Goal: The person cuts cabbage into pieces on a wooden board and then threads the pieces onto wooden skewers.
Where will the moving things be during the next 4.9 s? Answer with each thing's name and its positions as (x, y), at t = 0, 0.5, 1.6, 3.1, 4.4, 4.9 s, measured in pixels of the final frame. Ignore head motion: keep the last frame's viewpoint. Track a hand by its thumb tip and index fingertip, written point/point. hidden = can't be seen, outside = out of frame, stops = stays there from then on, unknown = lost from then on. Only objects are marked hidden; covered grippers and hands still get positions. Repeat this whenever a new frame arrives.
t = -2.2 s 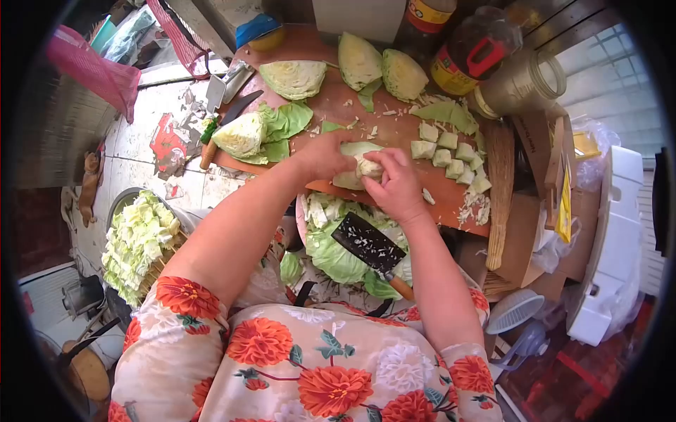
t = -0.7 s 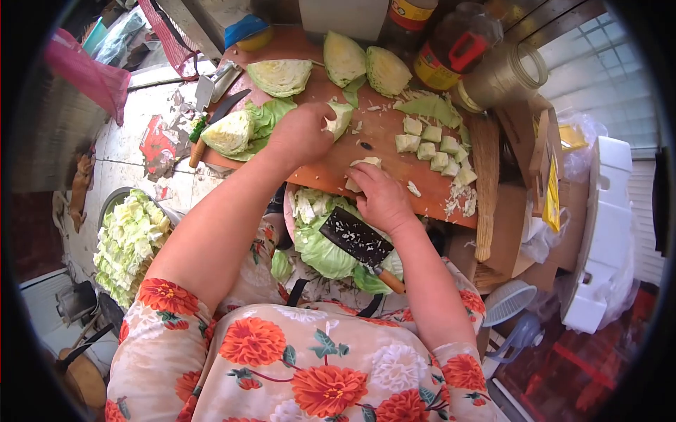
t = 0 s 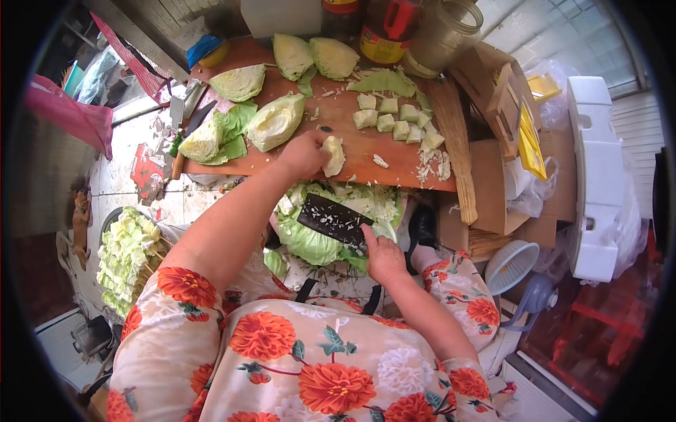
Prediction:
cleaver with wooden handle: (337, 223) (370, 179) (366, 174) (361, 172) (349, 169) (342, 170)
pale cabbage heart piece: (333, 156) (334, 155) (352, 155) (345, 146) (339, 149) (338, 148)
left hand: (327, 155)/(322, 146) (327, 155)/(321, 148) (336, 163)/(344, 145) (336, 150)/(325, 151) stops
right hand: (369, 256)/(369, 228) (376, 247)/(374, 222) (355, 225)/(362, 211) (363, 226)/(369, 209) (360, 222)/(363, 206) (353, 219)/(354, 210)

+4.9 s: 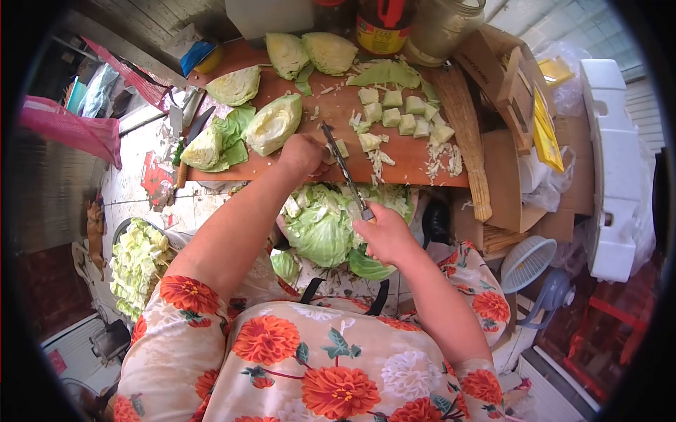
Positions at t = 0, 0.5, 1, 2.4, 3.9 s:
cleaver with wooden handle: (344, 171) (360, 161) (357, 156) (348, 147) (332, 163)
cabbage wedge: (272, 124) (272, 124) (276, 124) (318, 145) (312, 146)
pale cabbage heart piece: (336, 151) (367, 140) stops
left hand: (329, 153)/(323, 152) (345, 197)/(342, 192) (262, 123)/(247, 107) (315, 135)/(299, 130) (306, 142)/(294, 144)
right hand: (357, 224)/(359, 213) (368, 215)/(372, 202) (363, 216)/(369, 199) (359, 200)/(365, 204) (347, 220)/(354, 205)

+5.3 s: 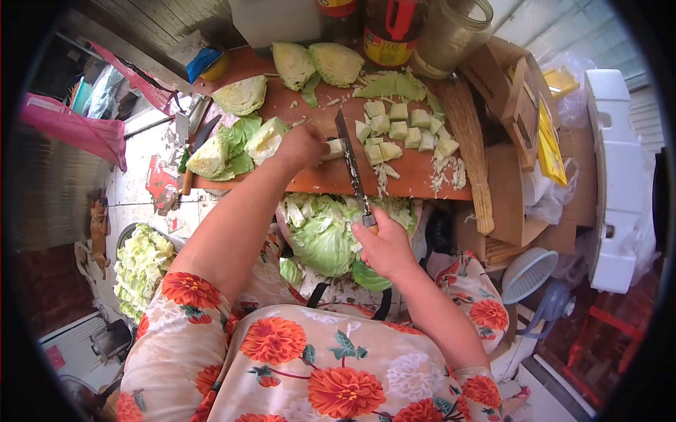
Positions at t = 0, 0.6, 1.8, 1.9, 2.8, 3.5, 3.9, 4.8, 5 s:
cleaver with wooden handle: (352, 165) (342, 170) (372, 157) (364, 160) (306, 181) (299, 154) (306, 140) (332, 157) (330, 149)
cabbage wedge: (267, 139) (267, 139) (267, 139) (270, 141) (297, 155) (289, 151) (248, 150) stops
left hand: (326, 151)/(320, 145) (329, 150)/(319, 149) (334, 116)/(335, 111) (308, 109)/(306, 100) (293, 155)/(277, 147) (290, 158)/(278, 143) (285, 149)/(283, 130) (309, 145)/(306, 130) (308, 144)/(307, 128)
right hand: (355, 227)/(362, 209) (351, 228)/(359, 219) (363, 219)/(362, 213) (357, 225)/(358, 216) (324, 236)/(334, 214) (312, 203)/(322, 199) (314, 204)/(323, 184) (344, 212)/(355, 205) (343, 200)/(354, 198)

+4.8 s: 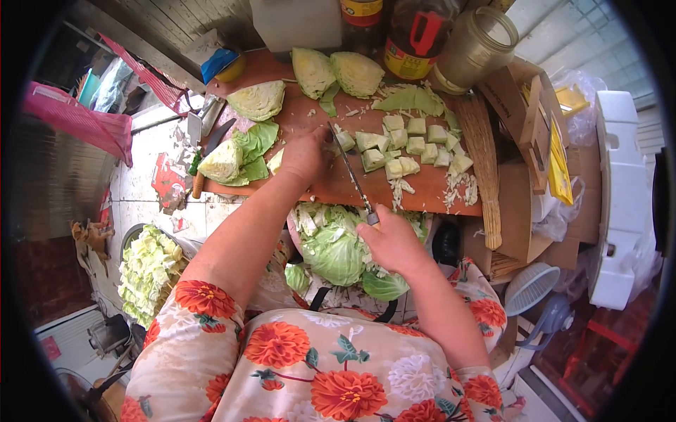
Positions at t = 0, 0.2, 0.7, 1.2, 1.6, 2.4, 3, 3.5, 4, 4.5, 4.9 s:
cleaver with wooden handle: (352, 171) (349, 162) (343, 164) (340, 174) (332, 162) (337, 171) (309, 197) (310, 194) (309, 190) (301, 170) (309, 187)
cabbage wedge: (277, 161) (277, 161) (277, 161) (277, 161) (277, 161) (277, 161) (298, 182) (302, 177) (306, 173) (307, 171) (311, 170)
left hand: (327, 156)/(325, 140) (327, 155)/(325, 139) (321, 154)/(318, 148) (318, 157)/(314, 152) (314, 157)/(312, 151) (282, 135)/(280, 122) (294, 172)/(293, 165) (297, 171)/(292, 168) (296, 171)/(291, 164) (297, 172)/(292, 168) (310, 208)/(306, 195)
right hand: (362, 226)/(372, 220) (361, 214)/(370, 212) (353, 222)/(360, 214) (348, 229)/(353, 228) (338, 215)/(344, 212) (342, 235)/(347, 215) (325, 257)/(332, 238) (326, 253)/(334, 238) (325, 244)/(335, 228) (315, 220)/(326, 217) (328, 234)/(335, 222)

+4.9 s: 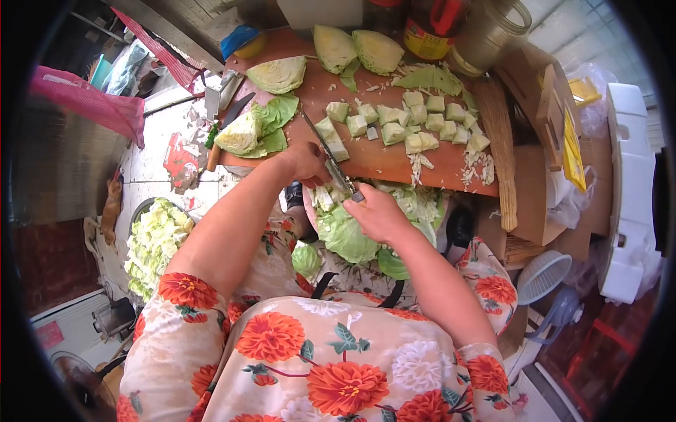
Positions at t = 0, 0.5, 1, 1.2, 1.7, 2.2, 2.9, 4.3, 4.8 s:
cleaver with wooden handle: (330, 156) (362, 140) (374, 142) (366, 160) (366, 175) (361, 166) (369, 159) (357, 152) (366, 142)
cabbage wedge: (332, 140) (332, 140) (340, 154) (347, 160) (357, 160) (358, 159) (353, 156) (347, 148) (344, 135)
left hand: (330, 179)/(326, 167) (319, 138)/(312, 130) (339, 146)/(326, 141) (349, 156)/(334, 158) (356, 163)/(346, 175) (357, 166)/(343, 169) (354, 154)/(346, 157) (345, 144)/(339, 145) (342, 136)/(337, 133)
right hand: (348, 204)/(354, 193) (374, 209)/(378, 185) (383, 212)/(388, 191) (375, 225)/(381, 205) (379, 232)/(387, 215) (377, 215)/(383, 205) (385, 216)/(392, 198) (369, 204)/(372, 197) (369, 204)/(371, 202)

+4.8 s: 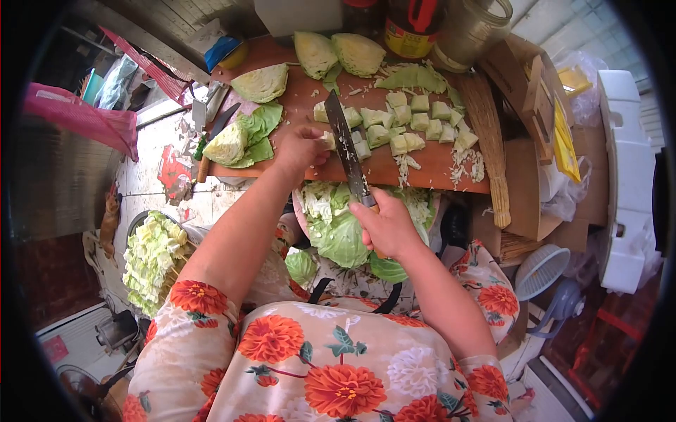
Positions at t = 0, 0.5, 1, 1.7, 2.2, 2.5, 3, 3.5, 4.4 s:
cleaver with wooden handle: (348, 147) (359, 149) (359, 151) (379, 146) (387, 145) (384, 145) (386, 147) (387, 155) (372, 231)
small cabbage leaf piece: hidden hidden hidden hidden hidden hidden hidden (334, 206) (283, 196)
left hand: (326, 142)/(321, 139) (326, 139)/(326, 139) (318, 135)/(320, 133) (321, 208)/(321, 202) (326, 217)/(322, 202) (326, 222)/(322, 204) (337, 213)/(334, 192) (341, 210)/(334, 196) (288, 213)/(275, 190)
right hand: (353, 209)/(356, 206) (359, 219)/(366, 202) (360, 222)/(366, 202) (375, 223)/(379, 202) (384, 227)/(387, 203) (382, 227)/(386, 202) (383, 229)/(390, 204) (387, 236)/(395, 210) (393, 274)/(403, 246)

